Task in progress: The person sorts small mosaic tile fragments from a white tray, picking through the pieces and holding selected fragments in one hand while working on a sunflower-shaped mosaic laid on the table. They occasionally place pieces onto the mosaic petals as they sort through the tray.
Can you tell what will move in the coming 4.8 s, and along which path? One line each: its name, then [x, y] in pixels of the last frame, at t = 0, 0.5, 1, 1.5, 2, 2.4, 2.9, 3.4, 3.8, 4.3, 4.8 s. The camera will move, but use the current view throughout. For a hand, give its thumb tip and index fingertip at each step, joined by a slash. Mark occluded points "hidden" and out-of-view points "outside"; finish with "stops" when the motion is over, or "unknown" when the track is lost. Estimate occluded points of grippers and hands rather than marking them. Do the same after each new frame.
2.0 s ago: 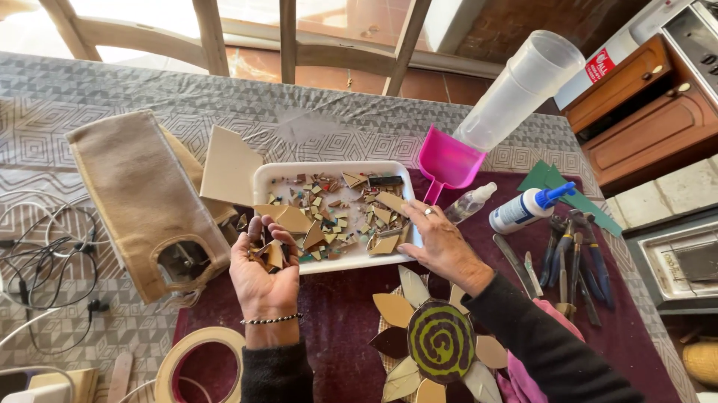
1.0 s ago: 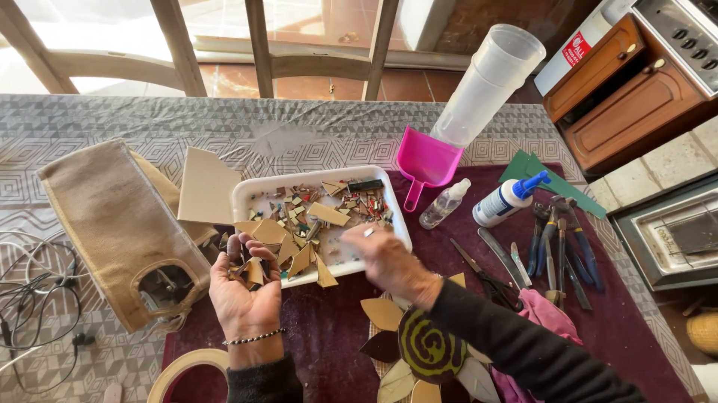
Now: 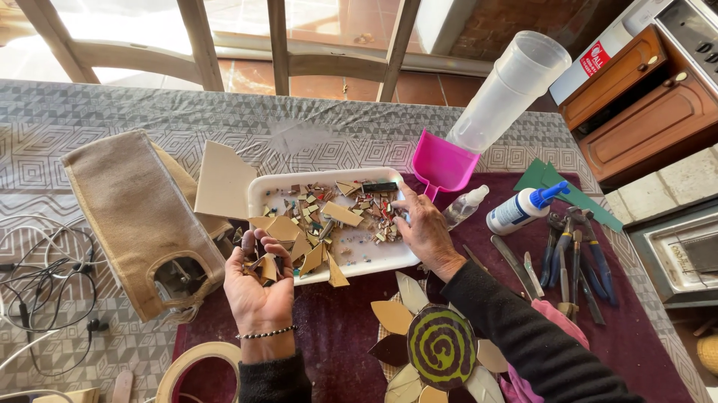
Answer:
handful of tile fragments: [265, 269] [268, 268] [274, 266] [296, 263] [318, 264] [298, 260] [296, 262] [293, 262] stops
left hand: [238, 248]/[247, 236] [241, 246]/[252, 233] [247, 242]/[260, 231] [271, 239]/[284, 229] [297, 240]/[311, 229] [280, 236]/[288, 226] [276, 238]/[285, 229] [272, 239]/[280, 229] stops
right hand: [399, 221]/[402, 181] [398, 211]/[397, 183] [397, 217]/[393, 191] [390, 211]/[393, 197] [338, 238]/[331, 214] [406, 240]/[406, 233] [400, 226]/[400, 222] [393, 222]/[388, 209] [374, 250]/[362, 238] [360, 257]/[358, 253] [368, 240]/[367, 236]

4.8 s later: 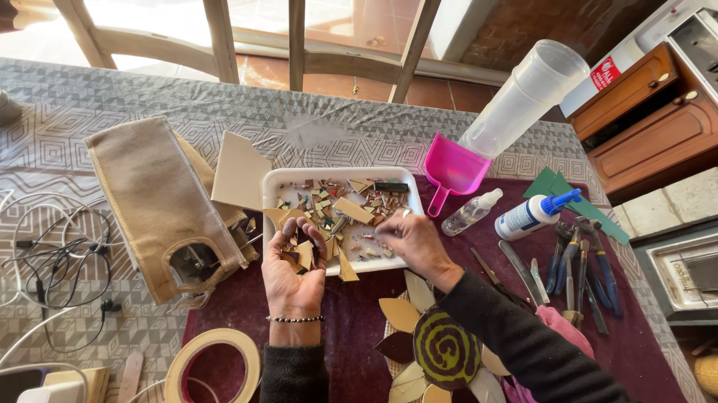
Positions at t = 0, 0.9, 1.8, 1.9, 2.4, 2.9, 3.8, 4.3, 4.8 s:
handful of tile fragments: [301, 255] [296, 256] [291, 256] [292, 257] [291, 259] [282, 255] [275, 256] [275, 256] [275, 250]
long tan rectangular tile piece: [353, 210] [353, 210] [316, 220] [316, 220] [323, 220] stops
left hand: [280, 230]/[290, 221] [276, 232]/[286, 223] [269, 234]/[281, 223] [269, 234]/[281, 223] [268, 231]/[280, 222] [261, 229]/[269, 220] [252, 237]/[258, 224] [252, 237]/[259, 224] [255, 231]/[262, 221]
right hand: [379, 236]/[378, 232] [384, 203]/[374, 198] [327, 268]/[325, 229] [326, 273]/[319, 234] [376, 245]/[369, 217] [420, 225]/[399, 204] [399, 210]/[382, 183] [384, 195]/[373, 184] [333, 193]/[329, 188]

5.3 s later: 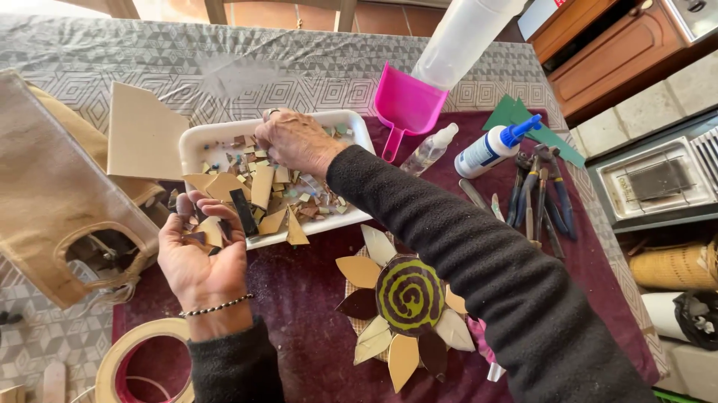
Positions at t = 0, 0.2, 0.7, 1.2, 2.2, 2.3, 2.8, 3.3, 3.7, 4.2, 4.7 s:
right hand: [271, 149]/[270, 149] [271, 145]/[269, 142] [308, 184]/[299, 179] [360, 251]/[358, 249] [303, 191]/[293, 175] [300, 189]/[288, 167] [275, 158]/[271, 156] [338, 194]/[333, 184] [416, 231]/[408, 224] [415, 237]/[408, 229] [418, 236]/[414, 236]

